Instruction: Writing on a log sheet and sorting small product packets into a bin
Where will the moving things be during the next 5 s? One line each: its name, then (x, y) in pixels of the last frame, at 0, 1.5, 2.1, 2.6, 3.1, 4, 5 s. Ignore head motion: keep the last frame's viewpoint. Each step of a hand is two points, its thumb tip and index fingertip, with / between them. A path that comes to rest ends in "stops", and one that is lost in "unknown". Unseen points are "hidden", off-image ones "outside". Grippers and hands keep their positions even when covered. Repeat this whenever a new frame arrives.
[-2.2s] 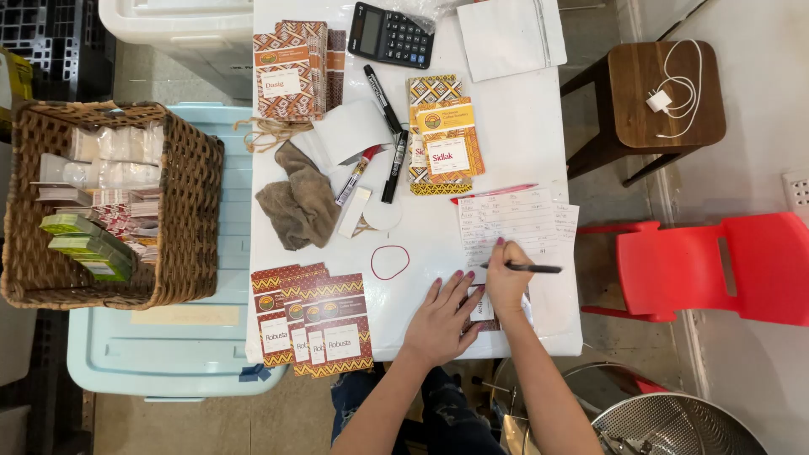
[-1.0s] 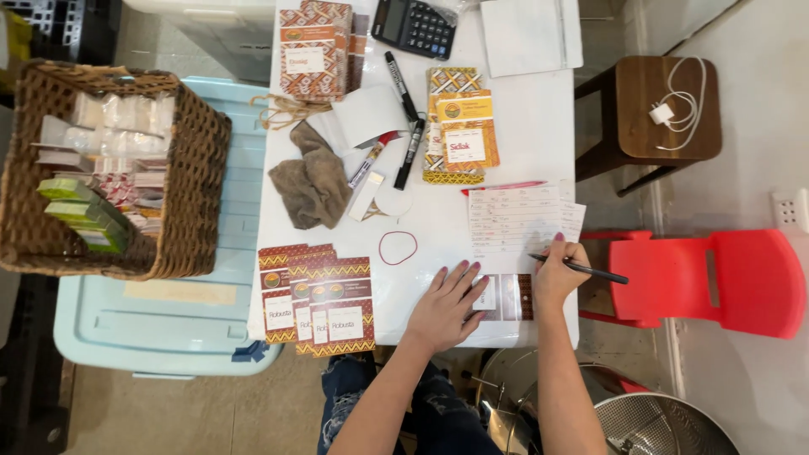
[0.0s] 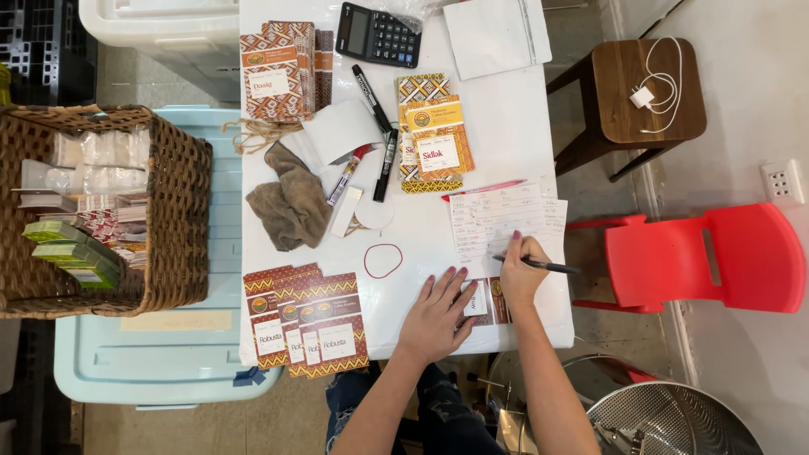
black pen: (538, 264) (547, 262) (545, 262) (519, 231) (430, 263) (417, 282) (417, 282)
stack of maroon Robusta packets: (306, 321) (306, 321) (306, 321) (306, 321) (306, 323) (282, 302) (302, 306)
left hand: (475, 319)/(477, 283) (476, 318)/(478, 282) (476, 321)/(478, 284) (463, 311)/(463, 283) (330, 365)/(330, 341) (263, 316)/(253, 295) (274, 336)/(262, 312)
right hand: (519, 233)/(517, 265) (527, 230)/(523, 260) (524, 230)/(521, 260) (506, 238)/(505, 249) (431, 276)/(437, 266) (264, 346)/(274, 313) (281, 312)/(286, 304)

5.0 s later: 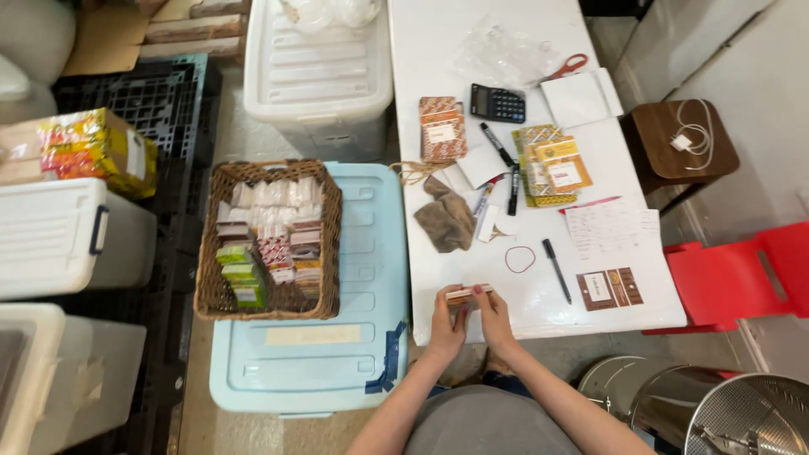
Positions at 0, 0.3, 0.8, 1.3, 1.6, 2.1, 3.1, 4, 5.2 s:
stack of maroon Robusta packets: (464, 296) (468, 304) (461, 314) (453, 310) (436, 314) (432, 316) (423, 308) (427, 304) (446, 299)
black marker: (513, 190) (513, 190) (513, 190) (513, 190) (513, 190) hidden hidden (517, 178) (526, 232)
left hand: (466, 306)/(459, 286) (471, 311)/(465, 296) (464, 315)/(462, 305) (461, 319)/(454, 307) (457, 319)/(434, 299) (458, 314)/(429, 299) (449, 298)/(423, 288) (449, 299)/(427, 290) (462, 303)/(440, 285)
right hand: (476, 285)/(467, 285) (479, 294)/(481, 311) (479, 301)/(467, 300) (498, 269)/(487, 273) (512, 236)/(507, 217) (502, 196)/(498, 165) (496, 178)/(498, 177) (504, 186)/(497, 189) (566, 159)/(568, 152)

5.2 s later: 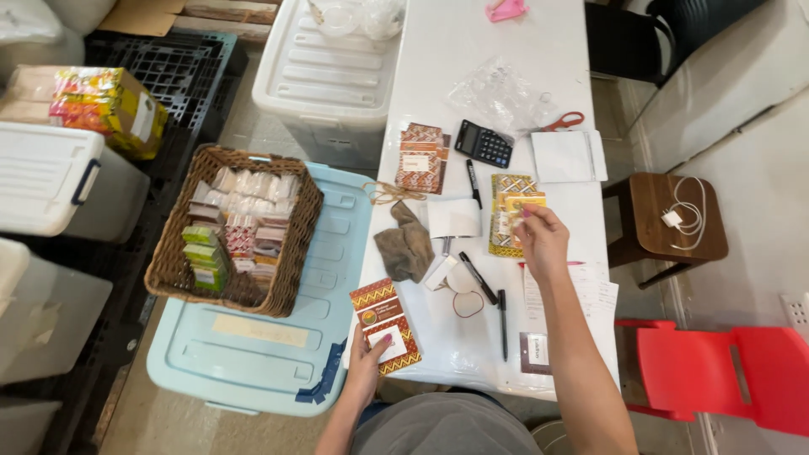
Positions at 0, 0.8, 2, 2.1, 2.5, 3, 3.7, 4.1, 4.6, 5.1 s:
stack of maroon Robusta packets: (386, 326) (385, 336) (401, 349) (398, 350) (393, 338) (383, 350) (381, 351) (358, 339) (393, 341) (370, 334)
red rubber band: (468, 303) (468, 303) (468, 303) (468, 303) (468, 303) (468, 303) (468, 303) (461, 303) (444, 327) hidden
dark rubber band: (518, 220) hidden hidden hidden hidden hidden (404, 353) (408, 329) stops
left hand: (390, 336)/(376, 313) (388, 335)/(385, 335) (403, 370)/(411, 340) (404, 368)/(409, 333) (400, 348)/(402, 325) (389, 363)/(398, 342) (383, 361)/(387, 344) (361, 346)/(363, 331) (400, 348)/(402, 326) (373, 350)/(384, 322)
right hand: (524, 215)/(527, 209) (405, 352)/(396, 315) (421, 322)/(410, 319) (413, 323)/(408, 318) (432, 309)/(413, 308) (436, 315)/(423, 315) (403, 341)/(403, 341) (464, 318)/(459, 311) (439, 323)/(441, 313) (445, 332)/(448, 313)

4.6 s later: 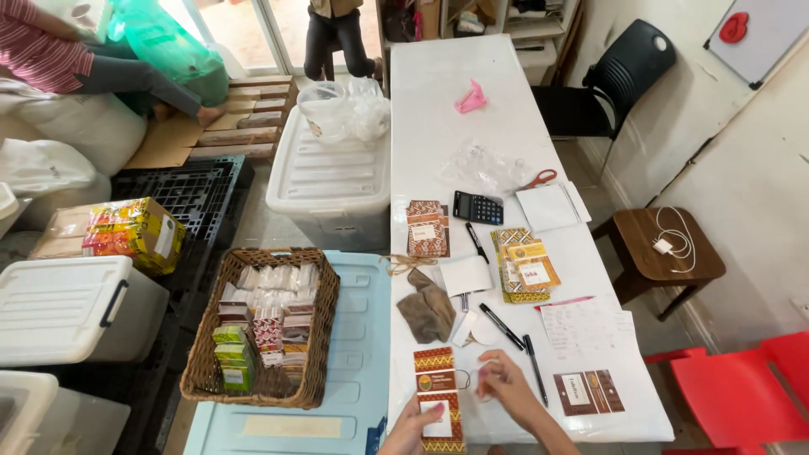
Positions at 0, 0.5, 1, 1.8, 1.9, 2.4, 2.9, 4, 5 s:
stack of maroon Robusta packets: (439, 398) (417, 392) (426, 402) (395, 371) (387, 373) (401, 384) (437, 391) (409, 399) (431, 388)
red rubber band: (484, 377) hidden hidden (447, 361) (386, 373) (399, 382) (439, 385) (439, 399) (436, 389)
left hand: (447, 402)/(444, 382) (423, 407)/(427, 379) (431, 411)/(434, 382) (395, 379)/(392, 362) (391, 379)/(385, 355) (413, 396)/(402, 365) (438, 402)/(437, 370) (416, 407)/(413, 377) (443, 400)/(431, 366)
right hand: (478, 373)/(477, 364) (486, 381)/(484, 362) (485, 418)/(449, 397) (461, 388)/(499, 391) (475, 395)/(506, 408) (508, 364)/(492, 310) (470, 340)/(444, 311) (475, 408)/(494, 412) (490, 350)/(493, 307)

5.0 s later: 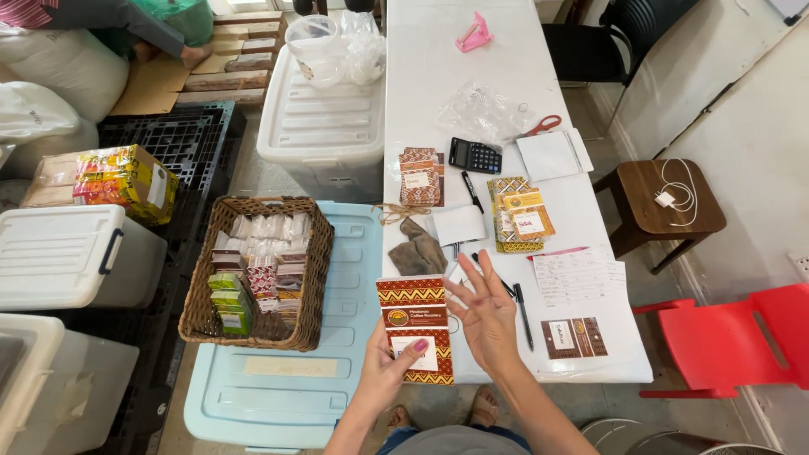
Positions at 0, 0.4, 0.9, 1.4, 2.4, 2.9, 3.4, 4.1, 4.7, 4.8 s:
stack of maroon Robusta packets: (416, 329) (447, 362) (425, 349) (425, 344) (456, 370) (359, 336) (254, 307) (261, 294) stops
red rubber band: (417, 327) (445, 355) (426, 344) (424, 340) (456, 365) (359, 336) hidden hidden hidden hidden
left hand: (427, 340)/(417, 309) (442, 372)/(439, 361) (431, 356)/(427, 330) (433, 347)/(416, 324) (462, 375)/(438, 339) (340, 358)/(331, 342) (266, 376)/(263, 369) (250, 370)/(258, 359) (319, 337)/(328, 330) (338, 327)/(348, 321)
right hand: (476, 293)/(483, 253) (447, 358)/(428, 303) (478, 297)/(474, 280) (453, 321)/(442, 317) (465, 332)/(458, 334) (380, 305)/(373, 309) (271, 301)/(267, 304) (274, 302)/(266, 297) (353, 349)/(342, 352) (376, 342)/(365, 344)

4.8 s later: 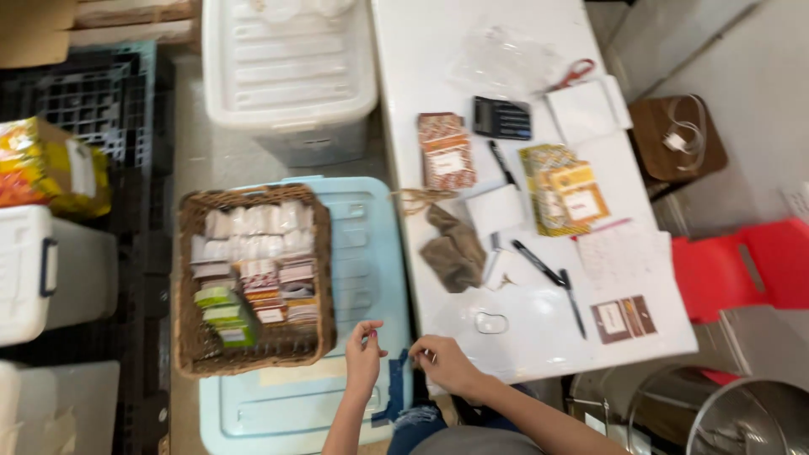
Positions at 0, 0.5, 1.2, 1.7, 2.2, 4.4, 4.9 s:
yellow Sidlak packets: (578, 195) (578, 195) (575, 209) (597, 200) (575, 206) (590, 209) (590, 209)
left hand: (371, 333)/(382, 325) (496, 337)/(506, 331) (534, 310)/(538, 297) (539, 299)/(541, 291) (557, 242)/(549, 235) (534, 241)/(529, 242) (536, 274)/(531, 268)
right hand: (422, 355)/(410, 358) (537, 347)/(522, 345) (582, 228)/(629, 181) (615, 211)/(643, 174) (592, 217)/(617, 179) unknown

